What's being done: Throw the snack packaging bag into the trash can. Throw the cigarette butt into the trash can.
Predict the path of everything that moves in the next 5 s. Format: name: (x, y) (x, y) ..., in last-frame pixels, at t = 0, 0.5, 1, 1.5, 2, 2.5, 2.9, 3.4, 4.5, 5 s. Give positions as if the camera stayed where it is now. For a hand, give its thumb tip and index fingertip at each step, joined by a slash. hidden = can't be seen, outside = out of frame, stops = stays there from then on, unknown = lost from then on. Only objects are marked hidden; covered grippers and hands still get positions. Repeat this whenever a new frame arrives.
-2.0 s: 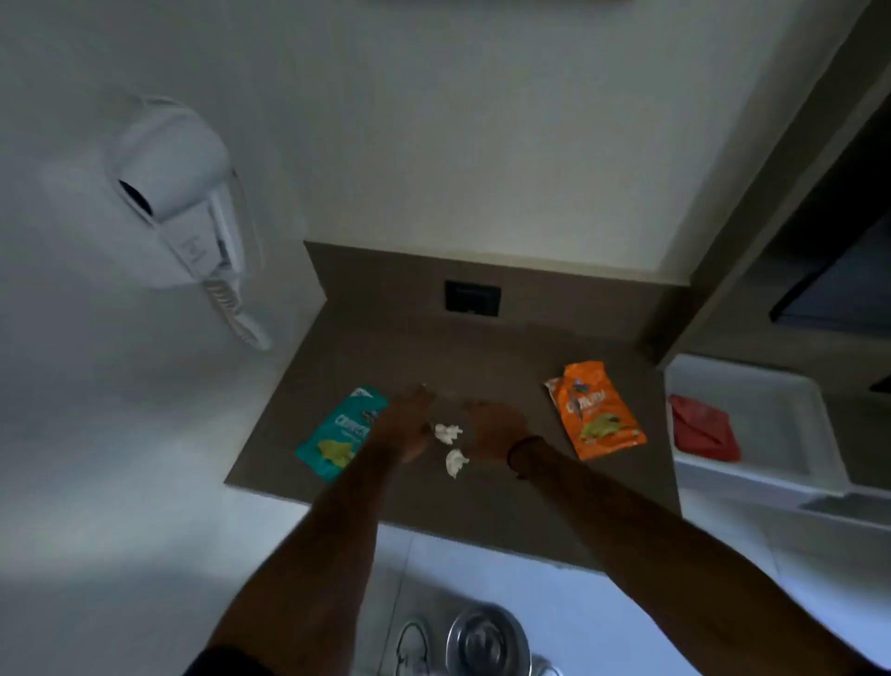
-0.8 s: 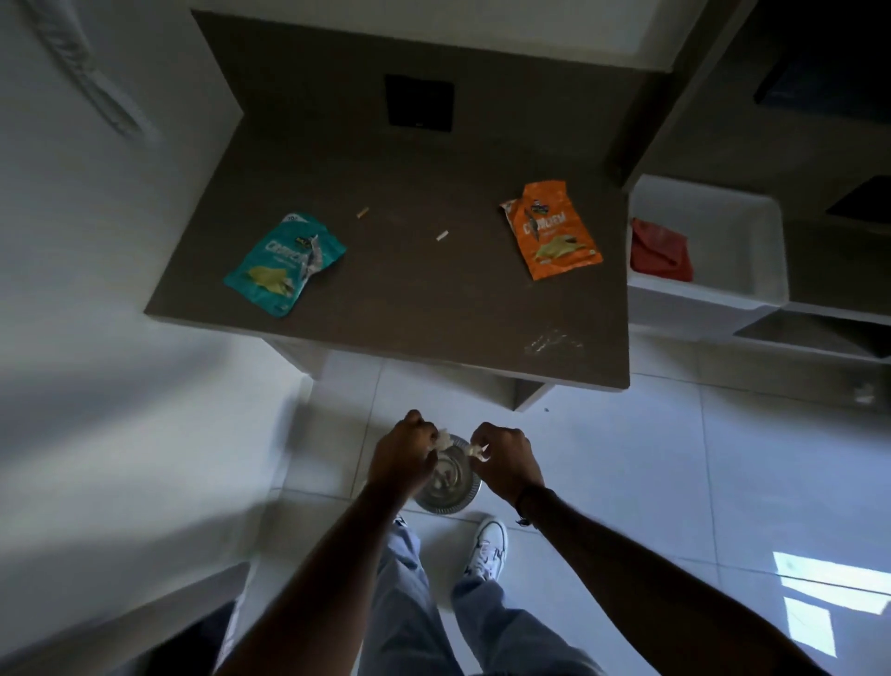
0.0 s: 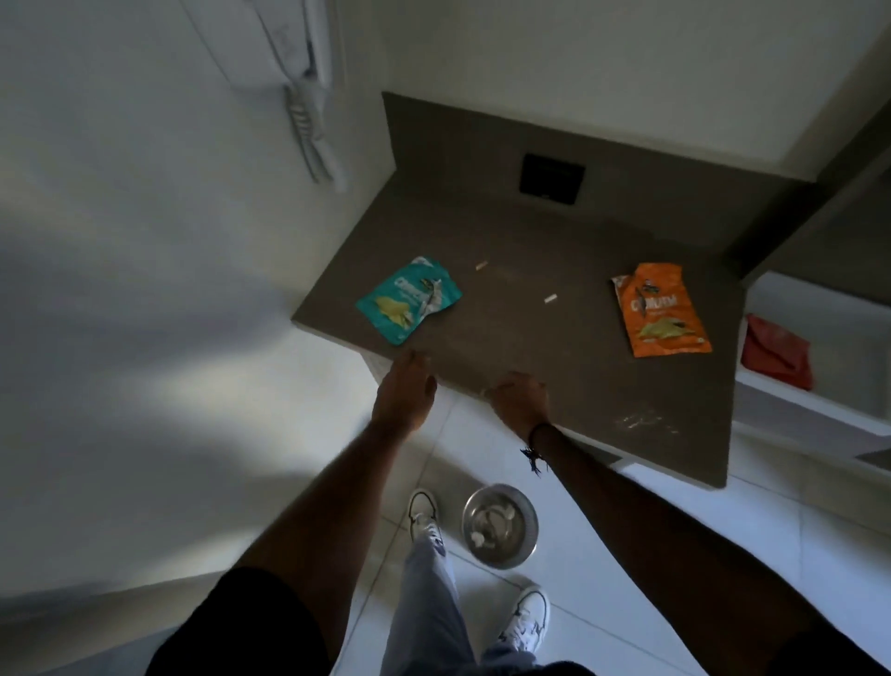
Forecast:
teal snack bag: (409, 298) (417, 303) (540, 289) (634, 330) (606, 329) (531, 510) (500, 532) (498, 523) stops
orange snack bag: (660, 311) (660, 311) (660, 311) (660, 311) (643, 275) (531, 474) (500, 506) (499, 551) stops
tan cigarette butt: (482, 265) (482, 265) (482, 265) (482, 265) (482, 265) (482, 265) (482, 265) (482, 265) (501, 350) hidden
white cigarette butt: (550, 298) (550, 298) (550, 298) (550, 298) (550, 298) (550, 298) (550, 298) (550, 298) (549, 366) hidden
left hand: (435, 379)/(428, 360) (390, 301)/(375, 292) (526, 283)/(524, 280) (647, 329)/(628, 323) (587, 348)/(596, 347) (495, 385)/(494, 353) (495, 384)/(495, 351) (483, 378)/(484, 359) (497, 352)/(499, 358) (491, 486)/(493, 480)
right hand: (488, 400)/(495, 408) (406, 314)/(419, 311) (570, 291)/(591, 276) (674, 338)/(694, 328) (662, 360)/(657, 345) (576, 518)/(562, 506) (521, 524)/(521, 509) (556, 426)/(557, 433) (557, 377)/(554, 376) (558, 502)/(549, 495)

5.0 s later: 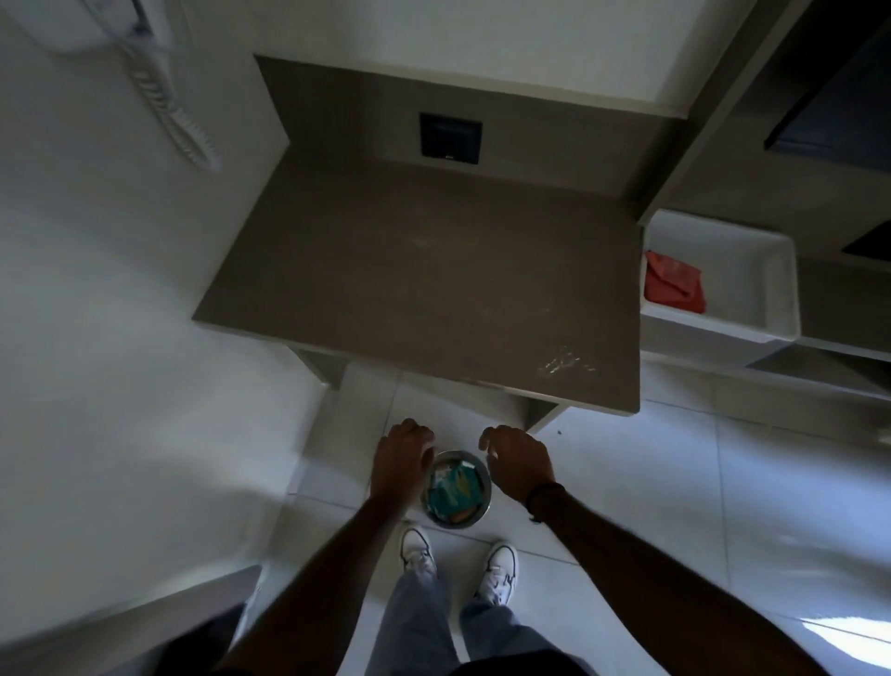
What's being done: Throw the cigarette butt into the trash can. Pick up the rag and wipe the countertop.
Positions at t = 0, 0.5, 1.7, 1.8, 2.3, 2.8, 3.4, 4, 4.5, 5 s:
teal snack bag: (454, 489) (454, 489) (454, 489) (454, 489) (454, 489) (454, 489) (454, 489) (478, 486) (474, 459) (472, 471)
orange snack bag: (461, 514) (461, 514) (461, 514) (461, 514) (461, 514) (461, 514) (461, 514) (494, 522) (488, 493) (488, 504)
red rag: (674, 283) (674, 283) (713, 277) (711, 262) (600, 301) (598, 304) (598, 304) (598, 304) (585, 306) (596, 350)
round metal trash can: (455, 489) (455, 489) (455, 489) (455, 489) (455, 489) (455, 489) (455, 488) (487, 493) (490, 462) (483, 466)
left hand: (429, 452)/(430, 445) (505, 348)/(506, 349) (710, 267)/(712, 268) (717, 255)/(713, 254) (579, 279)/(591, 263) (463, 399)/(467, 396) (424, 491)/(420, 490) (443, 498)/(441, 508) (459, 458)/(453, 467) (452, 467)/(445, 475)
right hand: (493, 455)/(485, 449) (604, 365)/(599, 363) (712, 251)/(706, 274) (714, 243)/(710, 264) (626, 285)/(632, 291) (519, 427)/(524, 428) (479, 488)/(485, 493) (542, 483)/(541, 484) (606, 340)/(590, 297) (588, 369)/(600, 340)

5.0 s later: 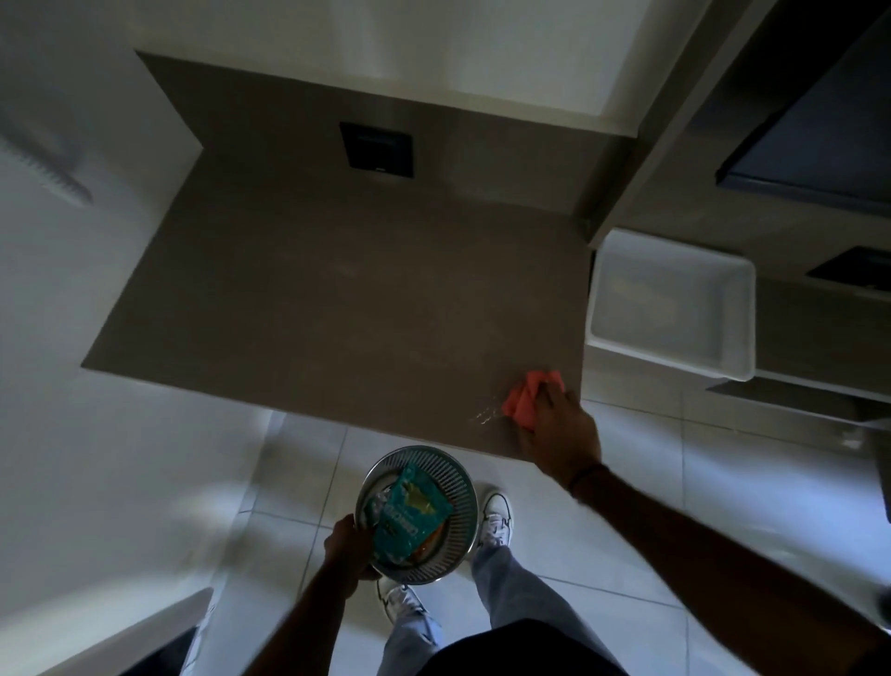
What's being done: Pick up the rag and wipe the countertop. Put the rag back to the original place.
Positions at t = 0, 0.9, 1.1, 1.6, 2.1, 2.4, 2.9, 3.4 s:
teal snack bag: (409, 514) (388, 505) (382, 508) (376, 520) (391, 525) (399, 533) (405, 525) (390, 549)
orange snack bag: (429, 545) (412, 532) (411, 532) (404, 543) (416, 551) (419, 559) (422, 540) (402, 572)
red rag: (532, 399) (499, 338) (424, 336) (397, 418) (460, 379) stops
round metal trash can: (416, 514) (397, 505) (388, 505) (384, 512) (401, 521) (409, 535) (411, 538) (394, 559)
left hand: (378, 524)/(372, 530) (350, 524)/(349, 527) (341, 529)/(342, 535) (337, 541)/(333, 543) (350, 546)/(350, 548) (363, 555)/(364, 551) (393, 580)/(387, 556) (377, 575)/(372, 548)
right hand: (521, 422)/(537, 387) (487, 357)/(489, 342) (417, 353)/(411, 345) (398, 434)/(393, 421) (434, 455)/(446, 458) (446, 508)/(447, 496) (437, 518)/(437, 518) (419, 530)/(414, 539)

